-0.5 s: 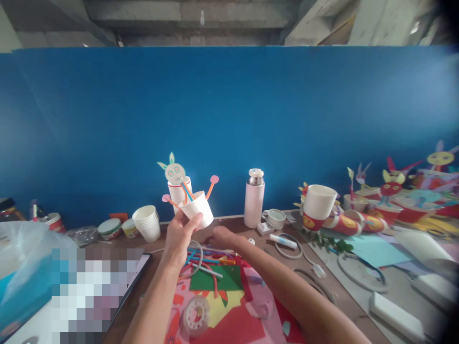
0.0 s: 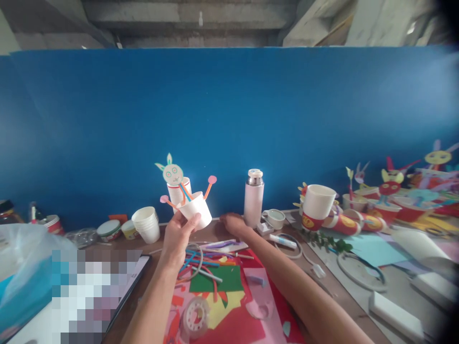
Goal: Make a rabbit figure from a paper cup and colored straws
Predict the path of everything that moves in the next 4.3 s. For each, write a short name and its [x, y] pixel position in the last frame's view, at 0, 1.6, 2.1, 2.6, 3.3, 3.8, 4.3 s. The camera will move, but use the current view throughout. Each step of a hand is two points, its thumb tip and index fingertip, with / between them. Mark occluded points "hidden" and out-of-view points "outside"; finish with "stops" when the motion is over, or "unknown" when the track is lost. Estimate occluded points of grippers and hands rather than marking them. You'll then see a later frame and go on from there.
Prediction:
paper cup rabbit figure with straw arms: [194, 210] [193, 210] [196, 210] [207, 215] [211, 221] [213, 223] [219, 218]
left hand: [200, 214]/[195, 203] [196, 213]/[195, 203] [200, 213]/[197, 202] [214, 220]/[208, 206] [221, 226]/[211, 213] [222, 230]/[212, 216] unknown

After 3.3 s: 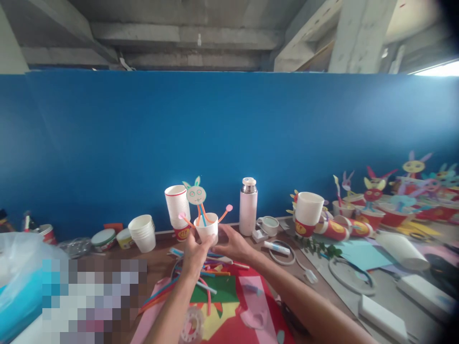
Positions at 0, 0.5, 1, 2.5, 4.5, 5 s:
right hand: [214, 249]/[214, 228] [215, 241]/[216, 232] [216, 237]/[219, 226] [210, 236]/[219, 226] [246, 322]/[242, 329] [243, 325]/[242, 328]

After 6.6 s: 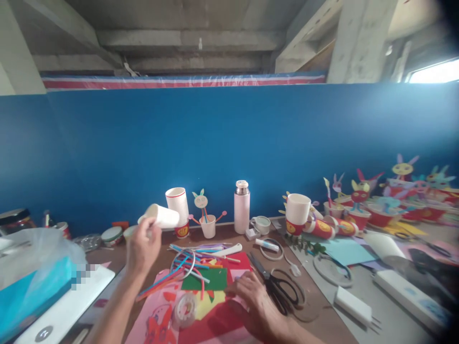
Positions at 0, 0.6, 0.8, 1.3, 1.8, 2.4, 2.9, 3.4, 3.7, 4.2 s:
white paper cup with punched holes: [161, 218] [209, 266] [202, 265] [202, 280] [188, 275] [140, 267] [120, 271] [121, 269] [115, 272] [109, 278]
left hand: [156, 225]/[156, 221] [204, 278]/[202, 273] [194, 278]/[190, 263] [207, 291]/[192, 262] [196, 286]/[176, 261] [160, 265]/[137, 257] [137, 271]/[116, 266] [130, 267]/[123, 266] [128, 269]/[122, 268] [127, 273]/[105, 265]
right hand: [234, 300]/[227, 297] [222, 289]/[219, 255] [216, 281]/[213, 259] [209, 292]/[206, 269] [213, 281]/[208, 272] [216, 278]/[217, 284] [219, 273]/[219, 279] [235, 259]/[235, 264] [236, 252]/[237, 256] [168, 282]/[174, 274]

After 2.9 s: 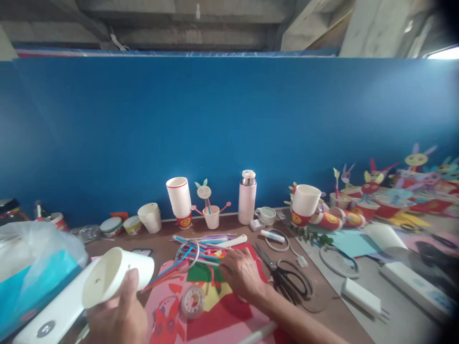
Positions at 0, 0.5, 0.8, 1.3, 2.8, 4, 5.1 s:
white paper cup with punched holes: [118, 274] [119, 273] [113, 277] [108, 280] [235, 282] [233, 301] [233, 301]
bunch of blue, orange and red straws: hidden hidden hidden [160, 278] [237, 246] [218, 289] [219, 290]
left hand: [139, 269]/[115, 264] [131, 266]/[122, 263] [129, 269]/[122, 267] [128, 271]/[102, 263] [242, 290]/[218, 259] [219, 264]/[218, 274] [222, 273]/[226, 268]
right hand: [225, 265]/[225, 271] [242, 251]/[241, 256] [243, 244]/[243, 248] [173, 275]/[178, 266] [239, 252]/[244, 256] [234, 294]/[232, 304] [235, 260]/[228, 266]

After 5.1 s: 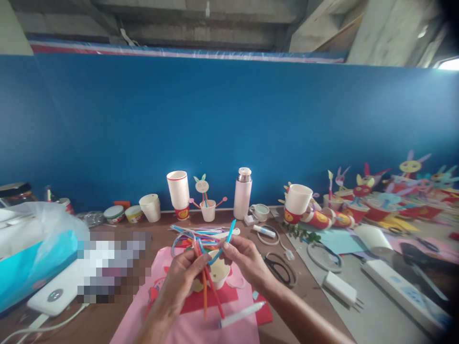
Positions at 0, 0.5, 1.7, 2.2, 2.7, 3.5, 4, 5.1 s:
white paper cup with punched holes: [218, 272] [218, 272] [218, 272] [218, 272] [218, 265] [214, 262] stops
bunch of blue, orange and red straws: [208, 268] [204, 263] [215, 260] [239, 232] [244, 228] [229, 249] [230, 251] [226, 259]
left hand: [211, 253]/[216, 252] [200, 248]/[207, 246] [218, 249]/[224, 245] [207, 258]/[205, 235] [217, 276]/[213, 239] [224, 268]/[205, 232] [223, 266]/[202, 232] [223, 262]/[208, 233]
right hand: [223, 243]/[218, 250] [223, 246]/[218, 248] [216, 261]/[214, 260] [241, 229]/[239, 233] [245, 225]/[244, 227] [228, 251]/[223, 250] [226, 254]/[223, 248] [221, 258]/[217, 257]

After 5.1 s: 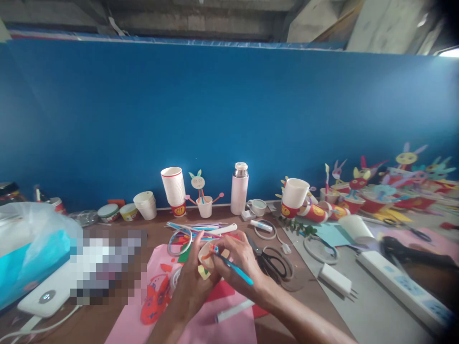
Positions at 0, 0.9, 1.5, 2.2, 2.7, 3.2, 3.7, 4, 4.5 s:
white paper cup with punched holes: [209, 257] [222, 276] [218, 264] [218, 264] [215, 260] [212, 264] [207, 263] [207, 262] [207, 257]
bunch of blue, orange and red straws: [221, 256] [218, 255] [214, 256] [214, 257] [215, 257] [221, 261] [217, 284] [218, 288] [225, 295]
left hand: [218, 259]/[203, 230] [222, 270]/[221, 250] [211, 254]/[208, 259] [206, 263]/[211, 242] [204, 252]/[204, 252] [205, 260]/[209, 250] [199, 256]/[204, 244] [203, 256]/[209, 242] [205, 255]/[210, 242]
right hand: [216, 255]/[212, 254] [216, 261]/[210, 259] [228, 258]/[223, 244] [225, 232]/[223, 239] [226, 231]/[225, 235] [222, 234]/[222, 240] [217, 248]/[220, 264] [220, 258]/[219, 275] [218, 257]/[219, 270]

